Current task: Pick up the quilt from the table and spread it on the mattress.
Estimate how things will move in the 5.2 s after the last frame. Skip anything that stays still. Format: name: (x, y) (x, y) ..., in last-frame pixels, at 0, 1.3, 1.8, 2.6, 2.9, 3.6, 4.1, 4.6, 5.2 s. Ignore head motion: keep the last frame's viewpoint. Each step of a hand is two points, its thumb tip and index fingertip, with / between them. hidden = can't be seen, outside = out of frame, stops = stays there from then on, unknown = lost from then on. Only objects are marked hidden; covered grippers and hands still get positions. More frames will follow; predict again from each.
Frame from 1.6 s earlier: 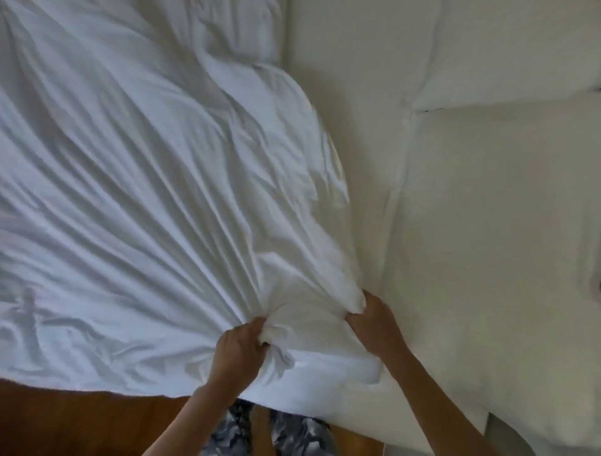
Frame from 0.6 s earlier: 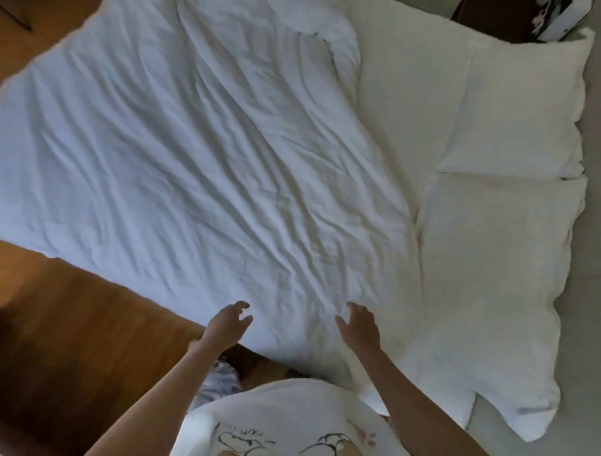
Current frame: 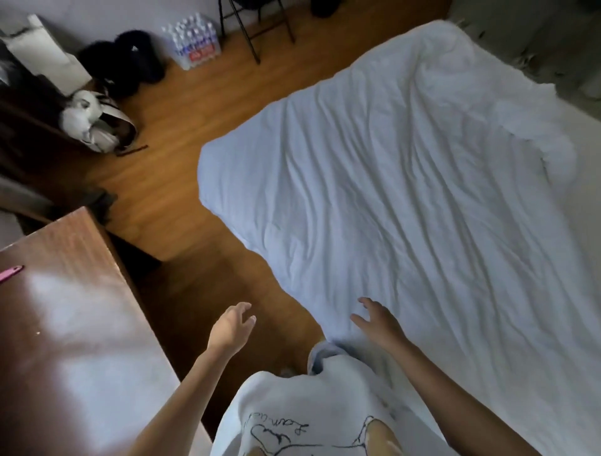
left hand: (254, 314)/(248, 304) (105, 99)/(109, 99) (143, 42)/(148, 44) outside outside outside outside outside outside
right hand: (350, 314)/(359, 298) (162, 94)/(178, 97) (191, 54)/(204, 63) outside outside outside outside outside outside

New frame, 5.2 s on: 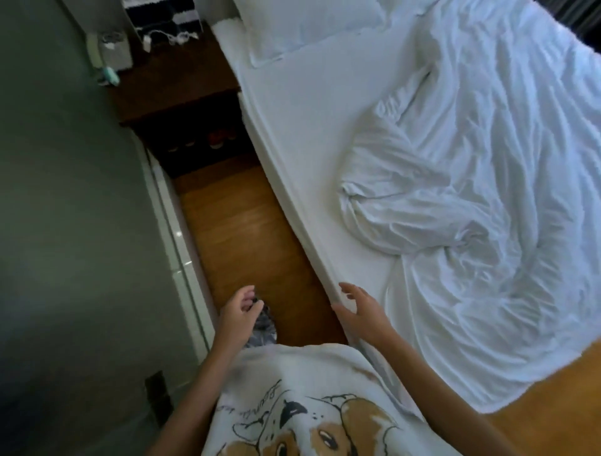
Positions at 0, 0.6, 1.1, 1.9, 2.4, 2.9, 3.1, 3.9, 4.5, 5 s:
white quilt: (498, 188) (498, 188) (498, 188) (412, 97) (415, 52) (402, 38) (372, 28) (403, 174) stops
left hand: (261, 300)/(256, 286) (294, 162)/(297, 158) (362, 136)/(374, 129) (328, 65)/(327, 62) (311, 34)/(311, 34) (299, 13)/(301, 15) (270, 6)/outside (265, 49)/(273, 55) (310, 166)/(317, 171) (323, 221)/(332, 223)
right hand: (332, 301)/(338, 281) (334, 196)/(347, 198) (367, 151)/(392, 172) (311, 89)/(308, 90) (293, 62)/(293, 69) (277, 45)/(276, 46) (255, 35)/(253, 33) (264, 87)/(269, 101) (325, 218)/(324, 224) (338, 290)/(348, 296)

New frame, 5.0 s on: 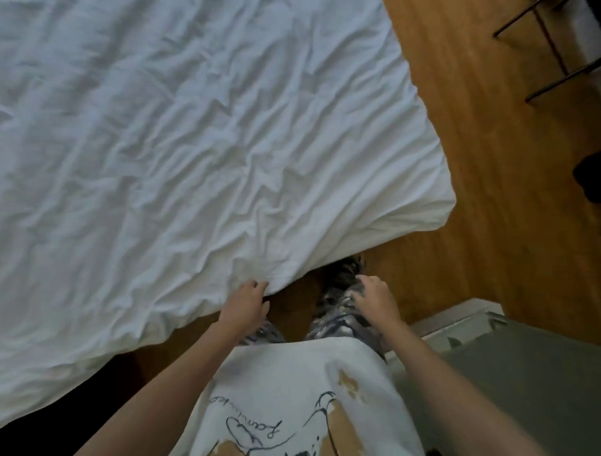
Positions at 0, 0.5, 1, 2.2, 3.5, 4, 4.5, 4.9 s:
white quilt: (188, 150) (188, 150) (326, 165) (345, 179) (169, 233) (158, 215) (155, 214) (107, 238)
left hand: (268, 298)/(266, 281) (373, 245)/(371, 227) (343, 211)/(342, 201) (383, 184)/(376, 169) (89, 307)/(64, 304) (94, 286)/(70, 288) (188, 206)/(182, 190) (78, 249)/(62, 235)
right hand: (355, 289)/(357, 274) (406, 224)/(409, 196) (394, 188)/(398, 186) (404, 167)/(415, 152) (122, 315)/(116, 293) (157, 266)/(148, 248) (240, 171)/(253, 155) (146, 212)/(157, 192)

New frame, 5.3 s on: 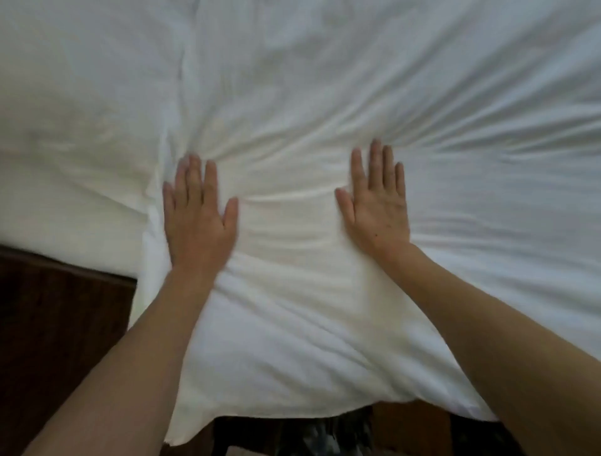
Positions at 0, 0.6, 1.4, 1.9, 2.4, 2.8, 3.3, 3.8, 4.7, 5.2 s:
white quilt: (385, 188) (462, 111) hidden hidden outside outside outside outside outside outside
left hand: (231, 197)/(207, 164) (200, 293)/(173, 301) outside unknown
right hand: (340, 188)/(360, 151) (194, 335)/(231, 283) outside outside outside outside outside outside outside outside

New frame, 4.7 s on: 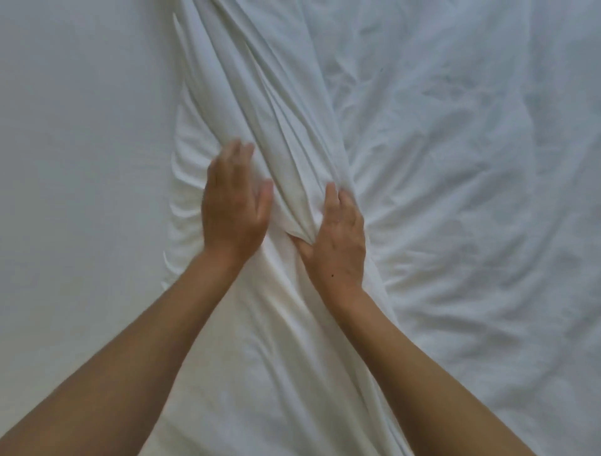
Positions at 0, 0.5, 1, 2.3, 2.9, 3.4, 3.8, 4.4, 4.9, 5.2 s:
white quilt: (385, 207) (397, 200) (412, 237) (391, 369) (344, 382) (326, 420) (306, 450) (356, 390) (392, 349) (396, 370)
left hand: (266, 178)/(245, 148) (310, 66)/(287, 54) (429, 114)/(413, 81) outside outside outside outside outside outside/(298, 442) outside
right hand: (287, 227)/(333, 185) (343, 203)/(341, 186) (461, 180)/(456, 184) outside outside outside outside outside outside outside

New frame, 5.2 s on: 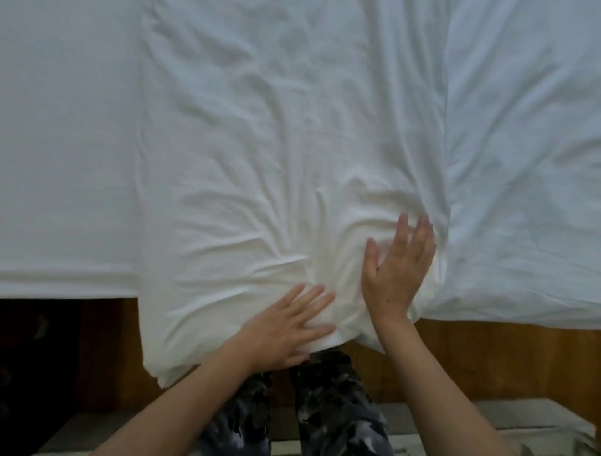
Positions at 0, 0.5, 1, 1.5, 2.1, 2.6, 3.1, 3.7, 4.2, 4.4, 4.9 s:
white quilt: (366, 160) (371, 193) (373, 189) (369, 183) outside stops
left hand: (305, 351)/(325, 322) (278, 271)/(277, 243) (287, 222)/(276, 201) (264, 246)/(247, 212) (188, 441)/(178, 366) outside outside outside outside outside outside
right hand: (376, 237)/(407, 216) (413, 292)/(410, 299) (408, 274)/(436, 249) (392, 217)/(418, 196) (438, 442)/(451, 383) outside outside outside outside outside outside

